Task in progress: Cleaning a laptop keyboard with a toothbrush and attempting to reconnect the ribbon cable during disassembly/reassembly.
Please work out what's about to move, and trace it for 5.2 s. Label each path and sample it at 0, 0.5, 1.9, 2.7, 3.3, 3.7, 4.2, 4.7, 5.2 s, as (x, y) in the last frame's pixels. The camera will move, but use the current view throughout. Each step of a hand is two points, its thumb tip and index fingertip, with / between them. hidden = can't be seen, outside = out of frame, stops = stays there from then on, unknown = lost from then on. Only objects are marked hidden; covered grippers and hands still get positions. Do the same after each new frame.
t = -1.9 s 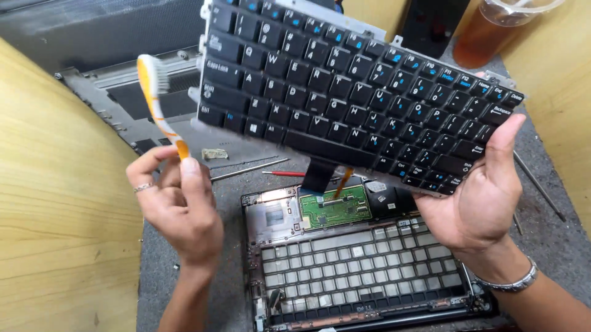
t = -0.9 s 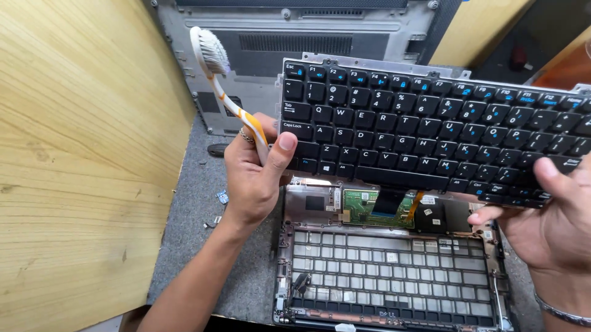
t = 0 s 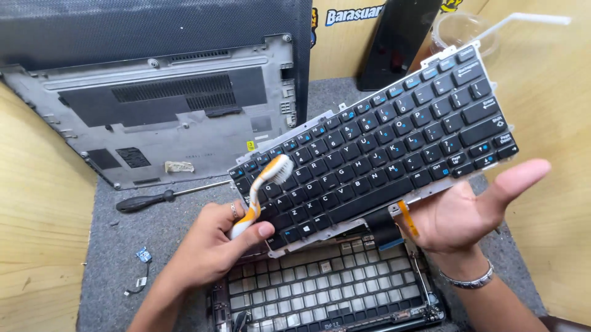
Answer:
black laptop keyboard: (374, 152) (429, 180) (363, 258) (367, 256) (363, 253) (368, 251) (373, 248) (375, 239) (372, 244)
white and orange toothbrush: (253, 207) (317, 282) (281, 233) (325, 266) (254, 206) (254, 203) (261, 212) (286, 214) (284, 232)
left hand: (268, 227)/(237, 241) (321, 305)/(294, 309) (256, 241)/(268, 239) (306, 262)/(312, 267) (241, 217)/(243, 204) (250, 221)/(253, 218) (249, 224)/(256, 213) (275, 236)/(281, 233) (267, 250)/(273, 242)
right hand: (541, 170)/(461, 79) (575, 162)/(434, 80) (389, 163)/(305, 188) (397, 164)/(319, 188) (395, 167)/(325, 196) (401, 162)/(312, 177) (398, 157)/(330, 181) (400, 150)/(338, 171) (403, 153)/(340, 175)

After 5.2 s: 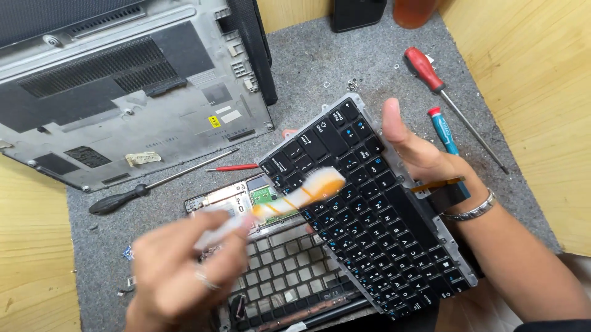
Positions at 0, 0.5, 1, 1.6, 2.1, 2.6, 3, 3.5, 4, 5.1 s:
black laptop keyboard: (366, 207) (364, 205) (362, 201) (351, 197) (357, 189) (357, 187) (359, 187) (353, 185) (340, 185) (357, 200)
white and orange toothbrush: (260, 212) (287, 226) (304, 258) (255, 192) (240, 189) (269, 222) (273, 209) (343, 284) (359, 260) (138, 193)
left hand: (244, 235)/(249, 226) (265, 240)/(270, 234) (299, 257)/(303, 256) (246, 221)/(251, 210) (237, 218)/(237, 218) (244, 234)/(244, 237) (257, 231)/(259, 224) (330, 285)/(348, 271) (336, 265)/(359, 250) (122, 216)/(129, 196)
right hand: (389, 98)/(322, 136) (394, 94)/(309, 143) (405, 94)/(322, 140) (362, 99)/(316, 130) (355, 92)/(314, 123) (353, 91)/(313, 126) (360, 89)/(334, 102) (383, 127)/(349, 89) (372, 130)/(341, 88) (348, 95)/(319, 128)

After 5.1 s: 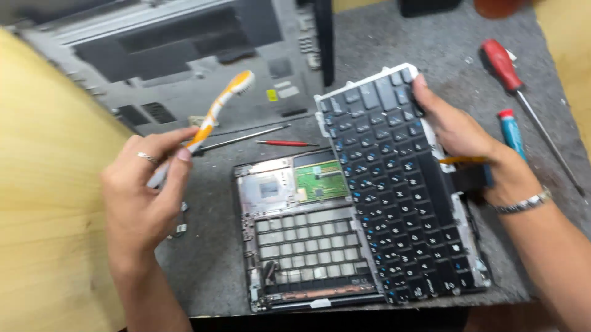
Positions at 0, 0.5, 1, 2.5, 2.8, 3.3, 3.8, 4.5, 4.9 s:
black laptop keyboard: (399, 189) (423, 157) (427, 139) (308, 197) (337, 187) (328, 176) (325, 185) (333, 185) (335, 186)
white and orange toothbrush: (198, 136) (210, 195) (216, 185) stops
thin red pry tool: (287, 143) (287, 143) (287, 143) (398, 68) (377, 99) (343, 180) (308, 150) (310, 151) (309, 155)
left hand: (185, 150)/(194, 134) (210, 221)/(199, 209) (227, 181)/(241, 173) (294, 159)/(288, 176) (306, 153)/(314, 156) (322, 166)/(318, 170) (305, 148)/(305, 141) (309, 150)/(308, 143) (308, 153)/(308, 141)
right hand: (417, 79)/(375, 111) (461, 62)/(428, 66) (489, 53)/(451, 47) (413, 64)/(419, 64) (397, 95)/(403, 86) (345, 181)/(361, 166) (357, 159)/(341, 153) (365, 153)/(350, 151) (371, 156)/(352, 156)

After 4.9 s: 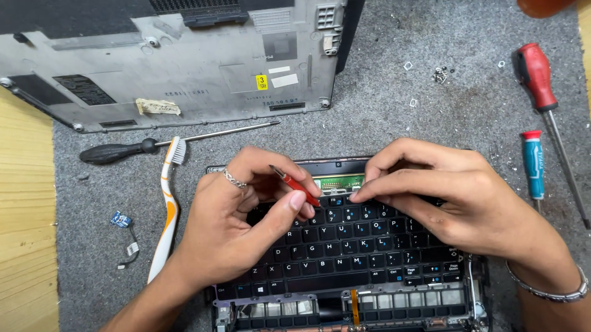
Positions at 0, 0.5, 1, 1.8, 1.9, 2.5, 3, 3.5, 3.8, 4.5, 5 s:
black laptop keyboard: (337, 244) (350, 237) (351, 239) (343, 237) stops
thin red pry tool: (298, 188) (312, 184) (345, 199) (470, 237) (471, 234) hidden hidden hidden hidden (477, 257) (461, 234)
left hand: (301, 198)/(301, 180) (301, 193)/(295, 165) (313, 183)/(321, 176) (427, 227)/(433, 219) (428, 225)/(433, 219) (455, 245)/(452, 245) (471, 254)/(457, 254) (465, 253)/(467, 230) (464, 256)/(454, 235) (468, 269)/(452, 241) (444, 239)/(436, 230)
right hand: (382, 197)/(356, 196) (399, 189)/(377, 177) (407, 204)/(390, 187) (432, 202)/(413, 206) (424, 211)/(399, 204) (425, 209)/(397, 197) (433, 216)/(407, 208) (450, 224)/(447, 244) (442, 246)/(447, 245) (448, 252)/(432, 250) (456, 226)/(422, 216)

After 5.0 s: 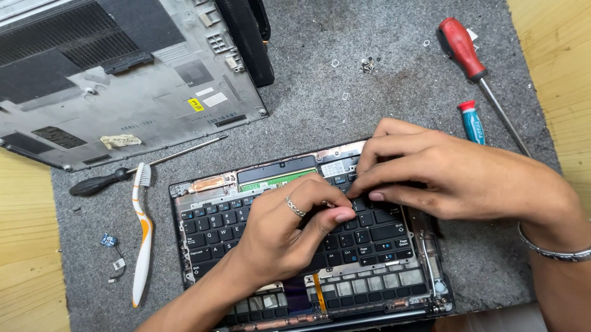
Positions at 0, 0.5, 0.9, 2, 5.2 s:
thin red pry tool: (332, 205) (345, 208) (327, 193) (277, 175) hidden
left hand: (344, 213)/(346, 207) (332, 203)/(333, 199) (313, 190)/(315, 188) (251, 165)/(267, 166) (202, 247)/(203, 254)
right hand: (373, 201)/(349, 198) (359, 221)/(361, 214) (441, 122)/(453, 107) (455, 65)/(446, 56) (423, 97)/(413, 93)

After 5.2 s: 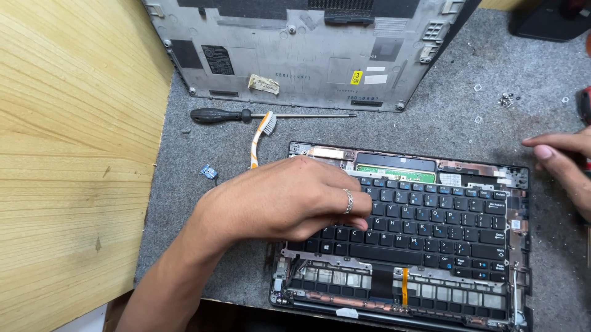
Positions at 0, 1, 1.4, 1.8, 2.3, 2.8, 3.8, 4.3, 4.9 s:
thin red pry tool: hidden hidden hidden hidden hidden (357, 198) (360, 178) (349, 173) (350, 171)
left hand: (351, 213)/(356, 220) (366, 221)/(343, 201) (367, 225)/(351, 204) (364, 216)/(354, 211) (373, 227)/(344, 201) (376, 210)/(342, 192) (360, 177)/(340, 170) (346, 172)/(328, 162) (347, 172)/(331, 161)
right hand: (539, 149)/(526, 142) (355, 219)/(357, 207) (360, 217)/(348, 216) (365, 214)/(358, 216) (364, 211)/(358, 216) (361, 223)/(359, 209) (571, 125)/(581, 121) (570, 142)/(582, 132) (553, 151)/(558, 135)

